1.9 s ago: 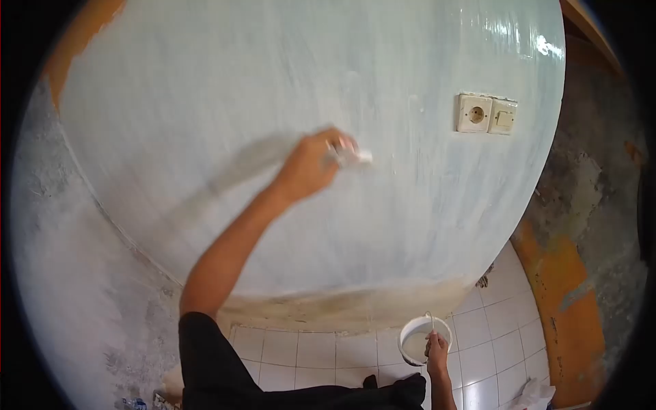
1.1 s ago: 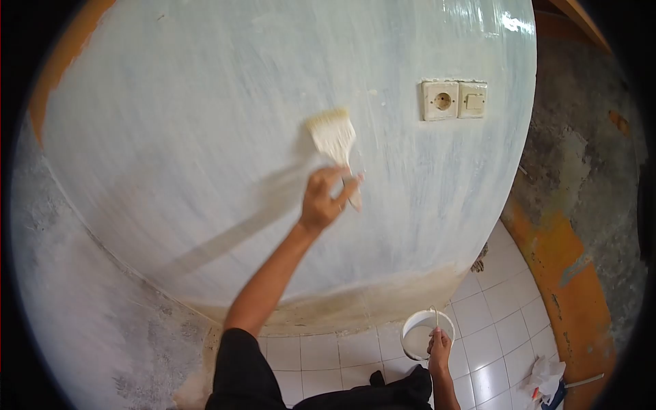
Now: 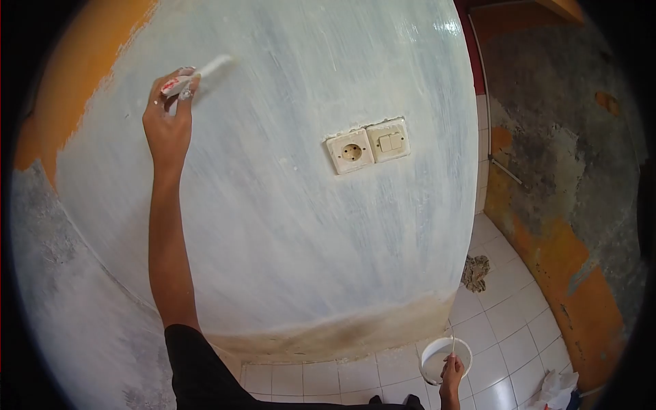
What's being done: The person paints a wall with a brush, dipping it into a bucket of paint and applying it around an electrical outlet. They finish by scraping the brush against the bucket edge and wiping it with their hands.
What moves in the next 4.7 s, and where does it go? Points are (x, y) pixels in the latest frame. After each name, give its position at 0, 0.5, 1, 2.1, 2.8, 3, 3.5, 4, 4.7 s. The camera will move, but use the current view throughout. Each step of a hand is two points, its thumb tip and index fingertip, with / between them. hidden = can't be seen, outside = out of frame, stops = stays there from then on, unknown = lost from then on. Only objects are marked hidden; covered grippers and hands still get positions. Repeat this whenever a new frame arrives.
white paintbrush: (200, 75) (316, 199) (374, 260) outside (364, 99) (322, 8) outside (401, 123) outside
white paint bucket: (445, 361) (463, 359) (468, 359) (462, 352) (466, 353) (465, 351) (469, 353) (471, 354) (471, 360)
left hand: (195, 85)/(194, 73) (336, 227)/(333, 228) (367, 269)/(376, 259) (262, 1)/outside (350, 100)/(362, 90) outside outside (405, 153)/(416, 146) outside
right hand: (455, 354)/(446, 363) (472, 352)/(463, 361) (478, 351)/(469, 360) (467, 352)/(460, 356) (469, 352)/(464, 352) (468, 352)/(464, 351) (473, 356)/(467, 355) (474, 352)/(470, 353) (474, 359)/(469, 360)

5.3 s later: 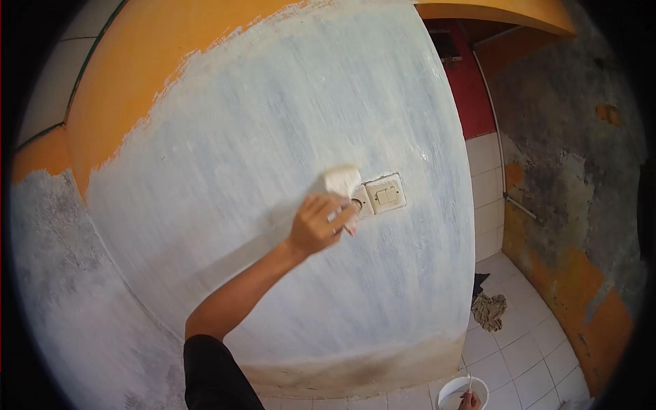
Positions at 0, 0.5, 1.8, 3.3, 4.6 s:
white paintbrush: (343, 190) (250, 77) (375, 334) (382, 343) (358, 335)
white paint bucket: (462, 395) (462, 395) (435, 397) (454, 395) (429, 398)
left hand: (347, 217)/(352, 210) (239, 68)/(240, 59) (377, 355)/(382, 350) (383, 358)/(387, 351) (358, 354)/(363, 347)
right hand: (467, 394)/(462, 395) (469, 394)/(463, 395) (447, 389)/(439, 399) (466, 388)/(458, 398) (442, 391)/(435, 400)

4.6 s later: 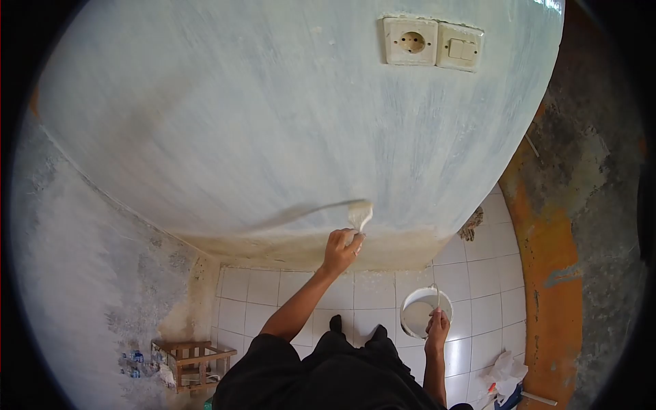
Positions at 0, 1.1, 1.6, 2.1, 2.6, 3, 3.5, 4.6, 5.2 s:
white paintbrush: (359, 218) (223, 155) (248, 186) (266, 206) (196, 158) (225, 182) (253, 204) (221, 180) (213, 199)
white paint bucket: (425, 313) (340, 290) (335, 286) (333, 289) (318, 283) (320, 285) (320, 286) (311, 279) (310, 278)
left hand: (356, 243)/(364, 236) (217, 161)/(221, 152) (132, 63)/(128, 57) (267, 233)/(268, 228) (191, 163)/(196, 157) (135, 113)/(127, 108) (255, 228)/(254, 224) (229, 207)/(224, 204) (212, 211)/(214, 204)
right hand: (440, 308)/(431, 317) (355, 287)/(345, 295) (348, 284)/(340, 291) (347, 287)/(340, 295) (335, 280)/(329, 289) (336, 282)/(330, 290) (337, 282)/(329, 291) (327, 273)/(321, 283) (323, 272)/(318, 282)

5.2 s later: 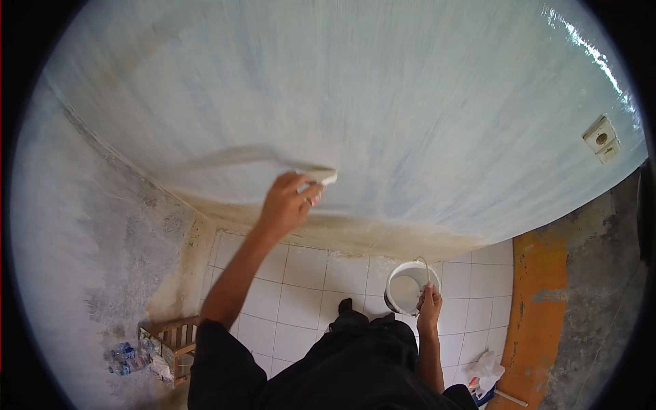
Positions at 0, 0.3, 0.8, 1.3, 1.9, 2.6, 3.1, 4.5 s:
white paintbrush: (318, 179) (291, 39) (305, 63) (328, 200) (327, 227) (341, 168) (338, 219) (361, 190)
white paint bucket: (412, 288) (407, 287) (415, 292) (418, 294) (418, 290) (414, 284) (417, 288) (449, 286)
left hand: (311, 197)/(319, 188) (266, 69)/(290, 36) (311, 120)/(317, 112) (331, 223)/(335, 219) (325, 245)/(330, 237) (338, 204)/(347, 202) (336, 244)/(342, 237) (366, 217)/(373, 211)
right hand: (431, 284)/(422, 293) (430, 283)/(421, 293) (437, 289)/(429, 299) (442, 292)/(434, 302) (440, 288)/(432, 298) (432, 281)/(425, 292) (437, 287)/(429, 296) (465, 287)/(457, 297)

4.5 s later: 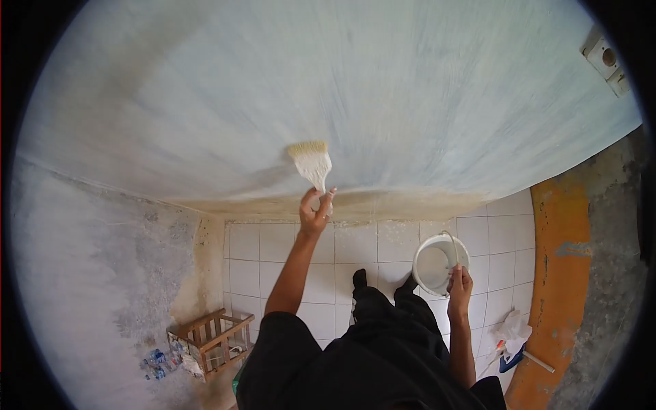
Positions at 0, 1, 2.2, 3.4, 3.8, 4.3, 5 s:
white paintbrush: (315, 169) (378, 241) (425, 256) (404, 274) (395, 281) (345, 206) (343, 209)
white paint bucket: (440, 264) (422, 269) (429, 276) (421, 263) (423, 266) (421, 266) (414, 265)
left hand: (329, 197)/(331, 191) (367, 256)/(368, 247) (422, 259)/(425, 252) (391, 273)/(391, 266) (375, 292)/(377, 293) (338, 234)/(345, 232) (341, 223)/(342, 223)
right hand: (459, 265)/(451, 277) (439, 270)/(429, 271) (446, 279)/(432, 281) (442, 269)/(429, 270) (447, 270)/(435, 272) stops

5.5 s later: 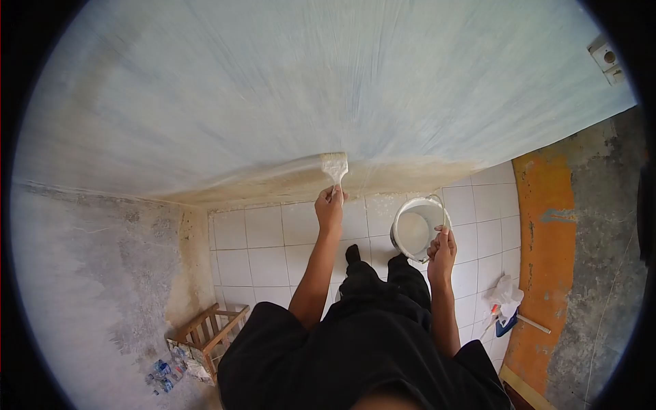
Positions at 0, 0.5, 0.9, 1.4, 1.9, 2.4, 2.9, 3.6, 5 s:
white paintbrush: (335, 170) (330, 129) (333, 176) (387, 206) (482, 219) (518, 215) (524, 223) (532, 221) (541, 212)
white paint bucket: (419, 228) (423, 230) (428, 234) (439, 232) (496, 223) (526, 222) (526, 233) (546, 223) (553, 221)
left hand: (338, 187)/(339, 189) (335, 165)/(332, 155) (335, 193)/(334, 190) (373, 223)/(372, 217) (474, 221)/(470, 216) (516, 217)/(514, 211) (517, 230)/(523, 224) (529, 233)/(533, 226) (535, 219)/(540, 215)
right hand: (446, 229)/(436, 230) (449, 232)/(438, 232) (452, 236)/(442, 238) (455, 230)/(444, 230) (504, 226)/(496, 229) (531, 230)/(524, 232) (528, 246)/(521, 244) (543, 237)/(538, 232) (555, 230)/(548, 228)

